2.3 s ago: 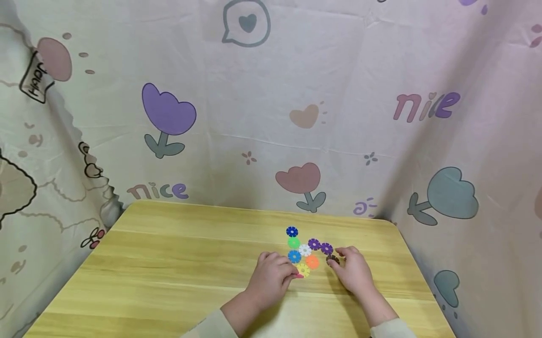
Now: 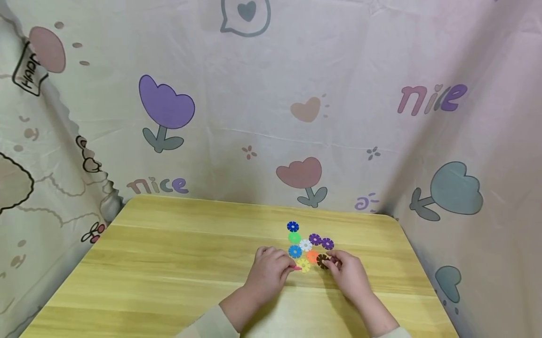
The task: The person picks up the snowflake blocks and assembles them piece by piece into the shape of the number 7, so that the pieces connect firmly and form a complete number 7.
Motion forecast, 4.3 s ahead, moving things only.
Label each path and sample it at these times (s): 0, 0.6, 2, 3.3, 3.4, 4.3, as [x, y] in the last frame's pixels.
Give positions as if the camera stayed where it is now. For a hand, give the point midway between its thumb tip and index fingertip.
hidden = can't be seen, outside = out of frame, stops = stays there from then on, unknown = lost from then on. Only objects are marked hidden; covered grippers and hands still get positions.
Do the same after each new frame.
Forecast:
multicolored snowflake block chain: [296, 269] [297, 268] [296, 267] [292, 286] [294, 291] [288, 292]
brown snowflake block: [324, 261] [312, 266] [305, 267] [305, 261] [305, 262] [293, 263]
right hand: [321, 262] [312, 266] [304, 266] [305, 264] [304, 265] [320, 259]

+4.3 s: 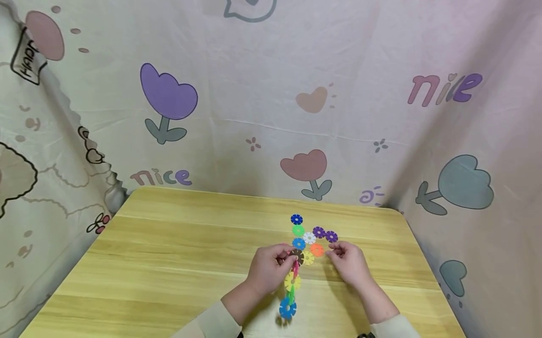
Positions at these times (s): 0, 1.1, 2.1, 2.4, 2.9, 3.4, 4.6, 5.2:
purple snowflake block: [331, 237] [332, 235] [331, 241] [329, 242] [320, 244] [312, 254] [309, 255] [304, 255]
right hand: [324, 253] [328, 236] [328, 239] [326, 242] [319, 248] [310, 258] [306, 260] [302, 260]

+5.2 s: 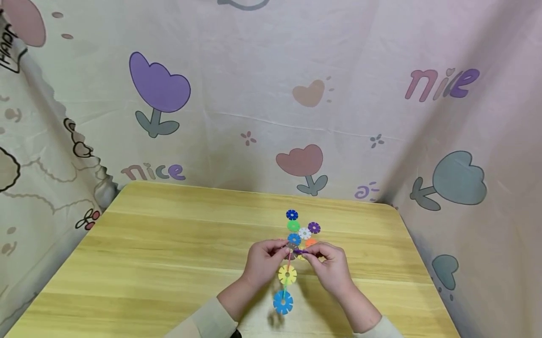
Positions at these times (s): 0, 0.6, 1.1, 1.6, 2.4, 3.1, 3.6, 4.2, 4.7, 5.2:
multicolored snowflake block chain: [287, 277] [288, 274] [285, 283] [279, 282] stops
brown snowflake block: [291, 251] [291, 250] [283, 257] [277, 255] stops
purple snowflake block: [300, 252] [300, 249] [293, 255] stops
left hand: [284, 248] [285, 246] [293, 259] [287, 256] stops
right hand: [298, 257] [299, 254] [293, 260] [304, 252] [313, 242] [311, 245] [311, 247] [315, 247] [318, 243] [314, 246]

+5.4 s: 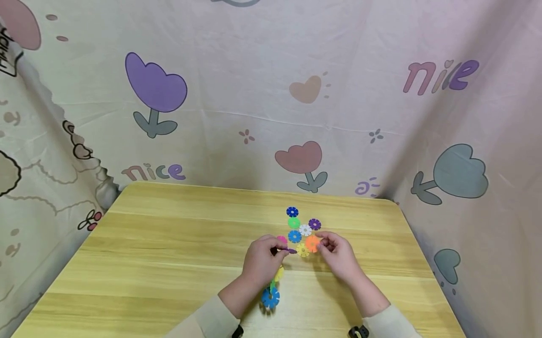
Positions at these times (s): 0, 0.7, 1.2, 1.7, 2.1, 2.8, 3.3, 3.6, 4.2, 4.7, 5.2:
orange snowflake block: [313, 244] [304, 249] [301, 251] [300, 250] [300, 250] [298, 251] [296, 251] stops
right hand: [312, 243] [303, 248] [300, 250] [300, 250] [299, 251] [298, 250] [296, 251] [295, 251] [305, 247] [301, 251] [301, 251]

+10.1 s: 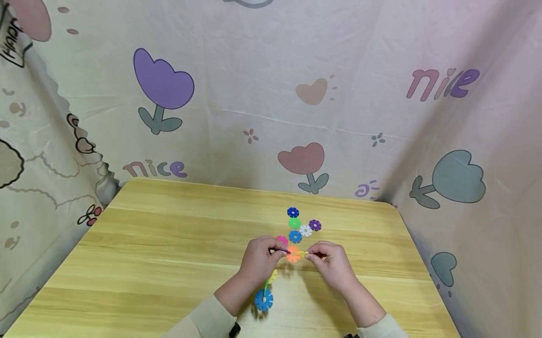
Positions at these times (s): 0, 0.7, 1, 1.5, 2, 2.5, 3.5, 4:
multicolored snowflake block chain: [271, 279] [258, 295] [255, 297] [247, 296] [244, 295] [245, 297] stops
orange snowflake block: [293, 254] [291, 255] [285, 257] [276, 257] stops
yellow snowflake block: [303, 253] [295, 252] [292, 253] [286, 252] [282, 250] [283, 252] stops
pink snowflake block: [282, 241] [282, 241] [282, 241] [282, 241] [282, 241] [281, 241] [286, 243] [295, 253]
right hand: [301, 258] [293, 258] [289, 258] [285, 258] [286, 247] [277, 243] [279, 247] [288, 254]

